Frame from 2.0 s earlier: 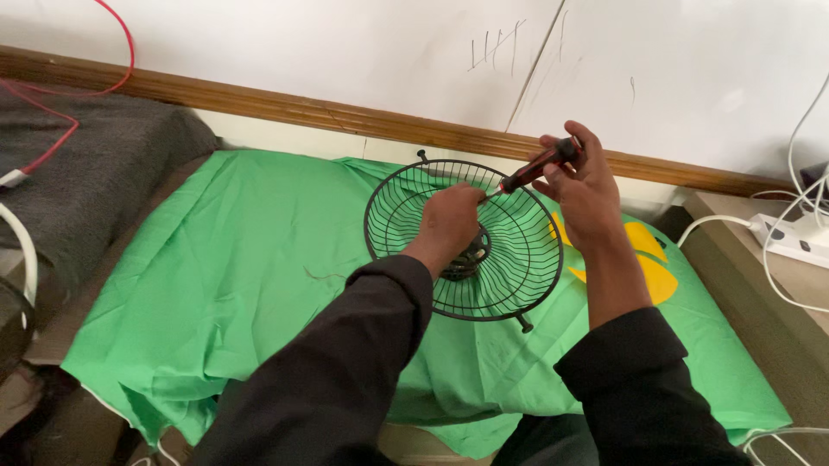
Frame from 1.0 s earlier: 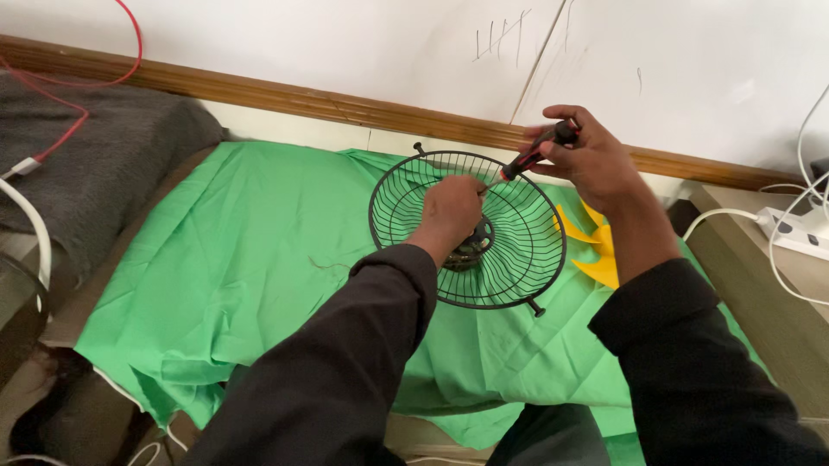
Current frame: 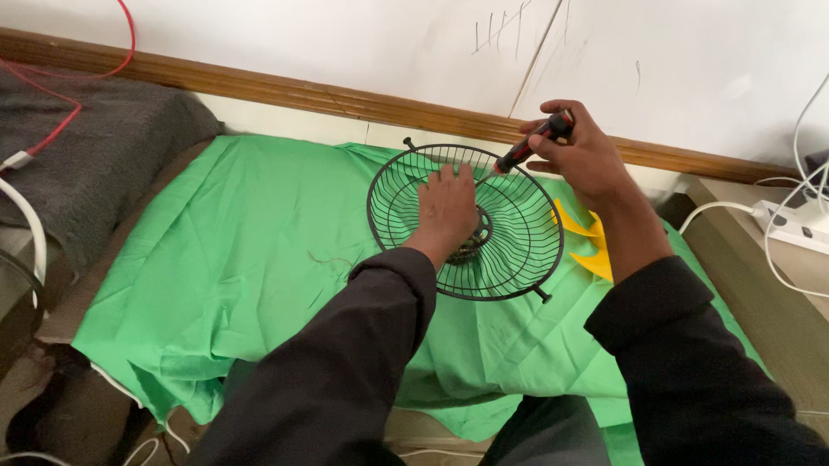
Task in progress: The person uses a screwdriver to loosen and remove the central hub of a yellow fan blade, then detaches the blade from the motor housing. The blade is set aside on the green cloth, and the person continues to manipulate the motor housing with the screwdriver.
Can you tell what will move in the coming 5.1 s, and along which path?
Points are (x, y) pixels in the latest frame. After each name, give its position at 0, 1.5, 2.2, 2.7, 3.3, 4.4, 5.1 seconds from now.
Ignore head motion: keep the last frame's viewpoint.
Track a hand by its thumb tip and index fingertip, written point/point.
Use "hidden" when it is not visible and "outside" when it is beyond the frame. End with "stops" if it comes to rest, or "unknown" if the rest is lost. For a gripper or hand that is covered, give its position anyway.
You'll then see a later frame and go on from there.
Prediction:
red and black screwdriver: (522, 150) (538, 156) (539, 160) (537, 160) (541, 161) stops
left hand: (465, 196)/(461, 178) (480, 208)/(472, 199) (488, 206)/(477, 202) (493, 205)/(482, 204) (496, 204)/(485, 200) (498, 199)/(489, 199) (502, 201)/(490, 203)
right hand: (534, 138)/(542, 113) (562, 134)/(574, 101) (547, 138)/(573, 113) (550, 131)/(569, 111) (559, 144)/(579, 109) (572, 135)/(580, 103) (560, 136)/(578, 114)

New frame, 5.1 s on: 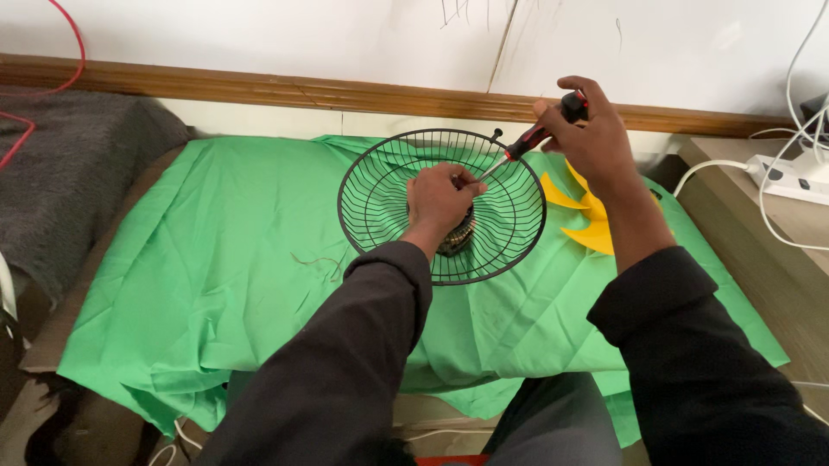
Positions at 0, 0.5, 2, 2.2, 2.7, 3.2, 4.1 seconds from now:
left hand: (486, 187)/(475, 190) (477, 187)/(468, 189) (479, 198)/(468, 192) (478, 196)/(467, 191) (479, 194)/(468, 194) (475, 195)/(467, 193) (468, 194)/(464, 192)
right hand: (540, 114)/(558, 89) (533, 111)/(553, 86) (537, 117)/(557, 80) (530, 109)/(553, 75) (533, 113)/(538, 109) (535, 121)/(547, 113) (549, 129)/(568, 93)

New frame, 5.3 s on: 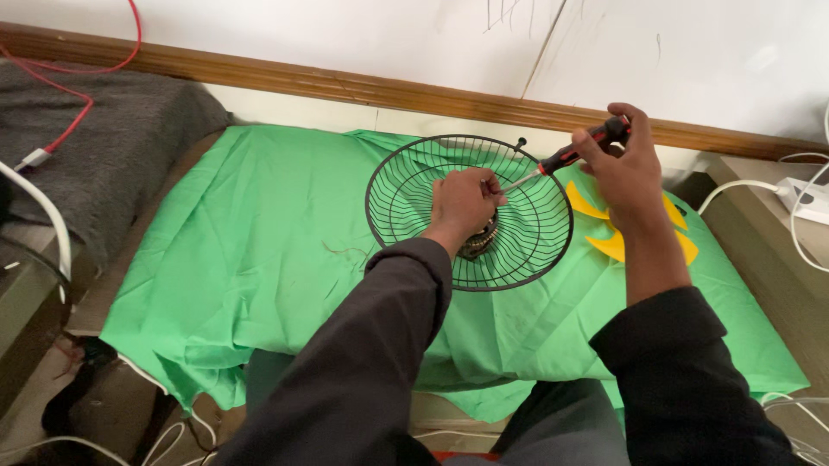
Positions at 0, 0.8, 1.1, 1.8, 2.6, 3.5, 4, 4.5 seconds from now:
right hand: (577, 137)/(605, 109) (582, 135)/(615, 103) (587, 143)/(612, 100) (582, 139)/(607, 112) (587, 159)/(625, 121) (571, 129)/(602, 103) (578, 119)/(603, 92) (573, 124)/(594, 98)

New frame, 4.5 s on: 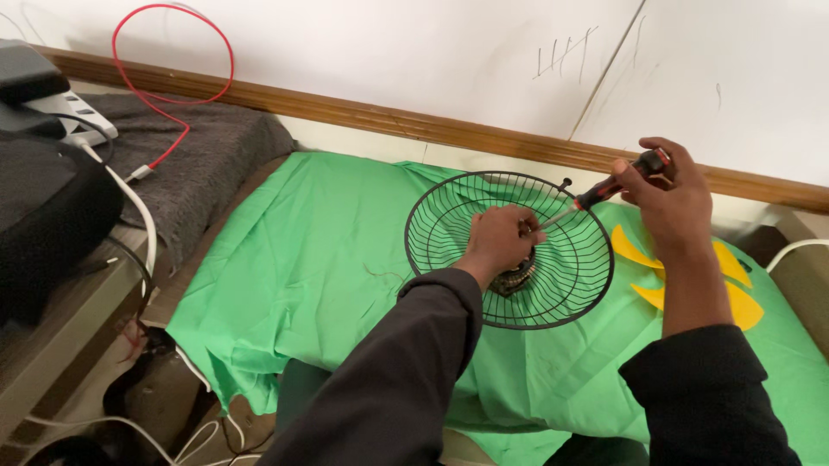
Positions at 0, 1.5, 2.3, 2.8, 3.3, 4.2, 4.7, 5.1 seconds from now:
right hand: (618, 168)/(640, 144) (632, 178)/(646, 157) (627, 165)/(645, 142) (613, 165)/(643, 145) (619, 179)/(649, 152) (615, 179)/(649, 158) (618, 174)/(643, 148) (620, 173)/(649, 148)

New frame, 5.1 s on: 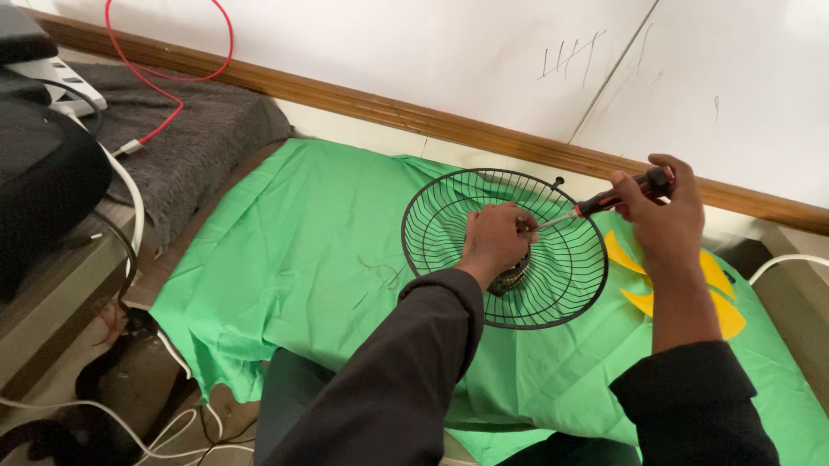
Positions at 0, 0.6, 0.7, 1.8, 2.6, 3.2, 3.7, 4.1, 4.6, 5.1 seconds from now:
right hand: (621, 181)/(650, 158) (613, 178)/(645, 156) (627, 182)/(651, 146) (626, 184)/(659, 140) (616, 193)/(645, 157) (630, 188)/(658, 155) (621, 193)/(646, 147) (615, 183)/(652, 161) (614, 178)/(645, 155) (612, 176)/(646, 150)

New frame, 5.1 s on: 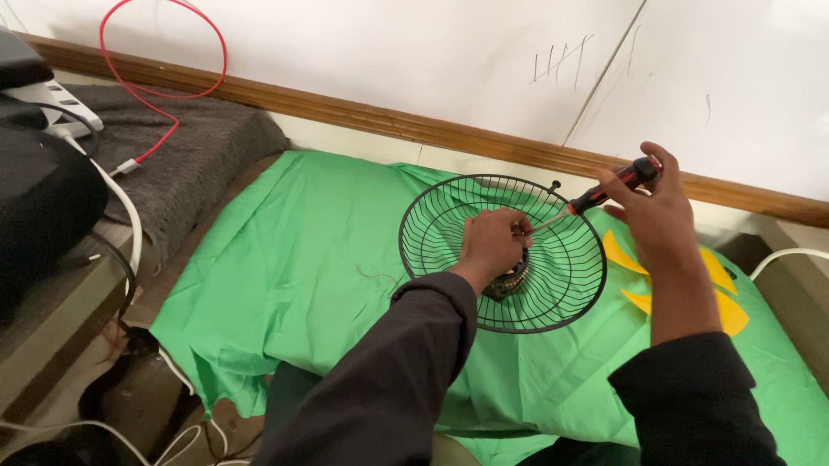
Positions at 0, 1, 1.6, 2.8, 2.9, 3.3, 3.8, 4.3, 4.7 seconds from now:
right hand: (605, 178)/(637, 151) (624, 190)/(645, 157) (624, 192)/(643, 155) (619, 186)/(648, 155) (606, 183)/(639, 160) (615, 189)/(643, 161) (615, 198)/(658, 164) (618, 196)/(642, 170) (625, 198)/(653, 163)

